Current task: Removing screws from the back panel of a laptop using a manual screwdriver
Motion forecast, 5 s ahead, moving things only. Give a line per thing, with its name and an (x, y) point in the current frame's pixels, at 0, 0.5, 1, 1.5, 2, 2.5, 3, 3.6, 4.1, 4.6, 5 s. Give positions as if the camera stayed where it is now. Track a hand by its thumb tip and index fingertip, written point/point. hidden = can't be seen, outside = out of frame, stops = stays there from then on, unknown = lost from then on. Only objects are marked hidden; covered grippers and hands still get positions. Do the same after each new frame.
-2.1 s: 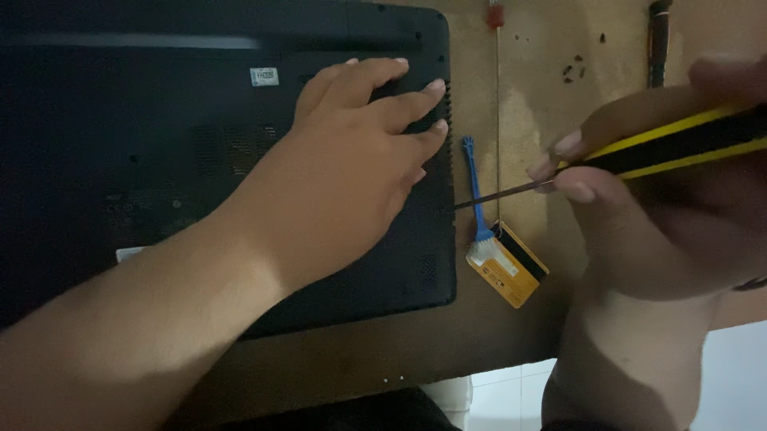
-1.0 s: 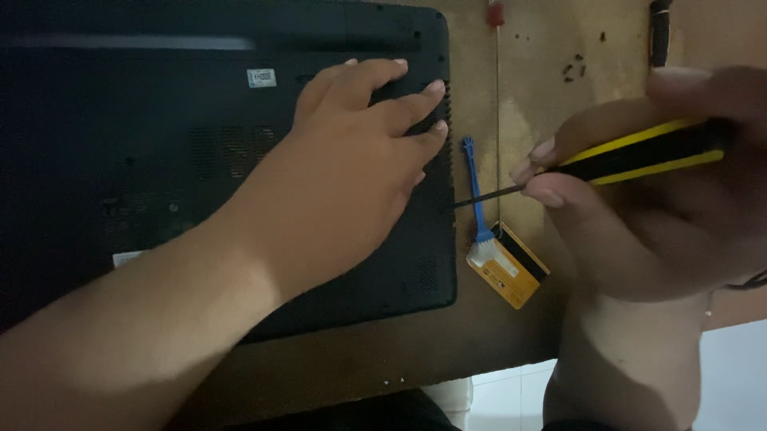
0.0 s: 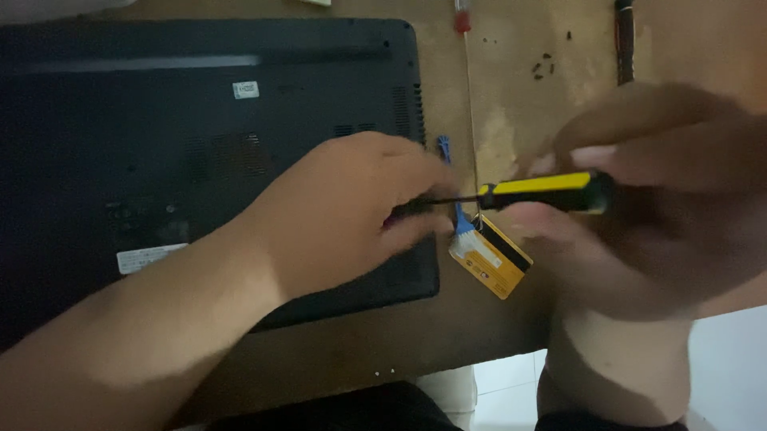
yellow and black screwdriver: (515, 194) (503, 190) (550, 122) outside outside outside (595, 32) (573, 42) (565, 43) (575, 39) (604, 35)
left hand: (436, 222)/(456, 198) (428, 211)/(437, 209) (399, 199)/(442, 172) (405, 196)/(415, 99) (373, 126)/(334, 15) (383, 163)/(346, 58) (413, 163)/(391, 71) (416, 169)/(394, 82) (417, 169)/(392, 87) (416, 169)/(433, 115) (413, 167)/(423, 126)
right hand: (523, 216)/(574, 151) (504, 237)/(497, 153) (543, 113)/(579, 71) outside outside outside outside outside outside outside outside

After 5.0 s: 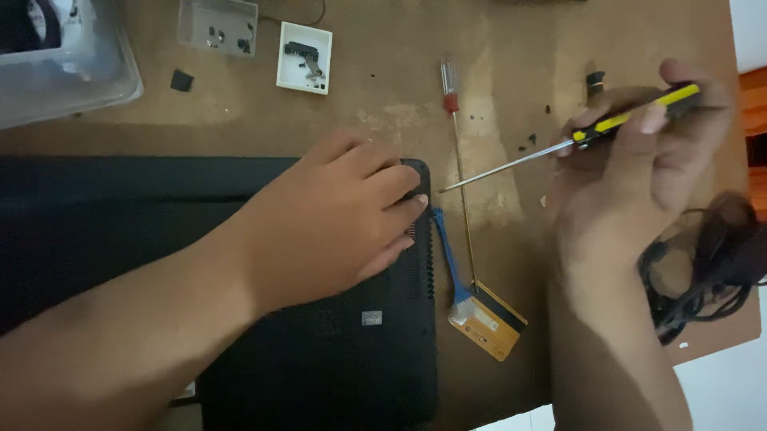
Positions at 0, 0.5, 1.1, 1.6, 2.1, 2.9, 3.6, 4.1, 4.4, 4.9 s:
yellow and black screwdriver: (580, 138) (578, 172) (561, 169) (563, 166) (571, 162) (563, 167) (543, 212) (551, 205) (540, 210) (513, 199)
left hand: (406, 245)/(414, 205) (407, 240)/(420, 195) (407, 240)/(417, 199) (406, 238)/(419, 200) (406, 238)/(420, 196) (408, 238)/(420, 191) (406, 236)/(419, 193) (407, 235)/(419, 191) (409, 231)/(423, 191) (408, 205)/(423, 198)
right hand: (646, 110)/(661, 82) (649, 161)/(682, 118) (615, 156)/(657, 119) (622, 154)/(658, 117) (636, 148)/(664, 107) (622, 157)/(661, 116) (569, 208)/(647, 178) (582, 206)/(650, 173) (544, 205)/(652, 167) (561, 209)/(604, 142)

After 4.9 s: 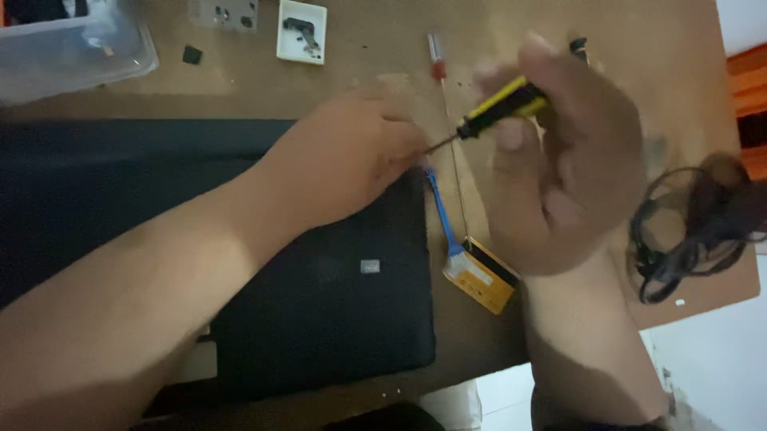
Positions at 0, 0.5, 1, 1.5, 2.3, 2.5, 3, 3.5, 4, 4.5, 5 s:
yellow and black screwdriver: (483, 117) (484, 119) (478, 116) (472, 116) (713, 30) (665, 35) (657, 34) (561, 75) (523, 81) (520, 82) (513, 89)
left hand: (403, 164)/(417, 159) (421, 160)/(421, 145) (419, 154)/(423, 149) (417, 154)/(414, 153) (367, 129)/(374, 132) (369, 132)/(372, 138) (368, 134)/(372, 137) (354, 130)/(371, 132) (365, 130)/(379, 126) (363, 131)/(374, 132) (383, 159)/(395, 148)
right hand: (524, 122)/(552, 54) (482, 111)/(527, 60) (494, 117)/(554, 53) (473, 124)/(528, 47) (748, 23)/outside (705, 22)/(751, 3) (698, 23)/outside (599, 59)/(631, 44) (549, 67)/(579, 55) (542, 67)/(572, 56) (535, 75)/(574, 62)

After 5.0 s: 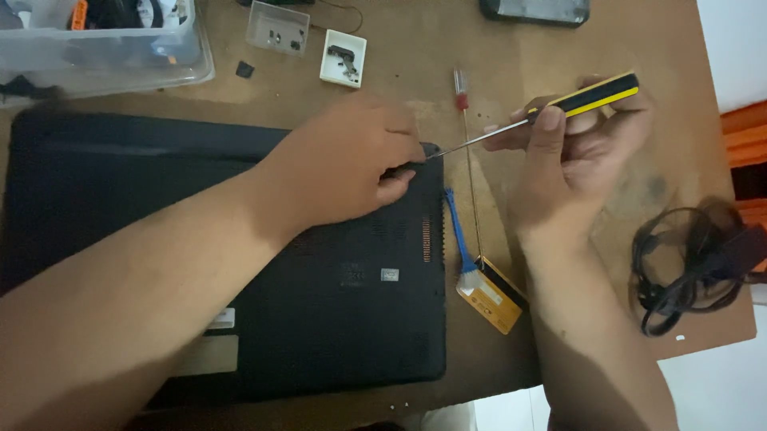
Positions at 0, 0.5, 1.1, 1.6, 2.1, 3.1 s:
yellow and black screwdriver: (536, 117) (528, 124) (520, 135) (500, 138) (497, 130) (541, 105)
left hand: (408, 173)/(419, 164) (411, 172)/(418, 162) (409, 172)/(413, 166) (415, 172)/(420, 161) (438, 162)/(435, 155) (405, 168)/(424, 146)
right hand: (557, 106)/(591, 97) (539, 122)/(585, 98) (528, 136)/(574, 113) (502, 144)/(512, 132) (523, 128)/(588, 34) (571, 89)/(631, 38)

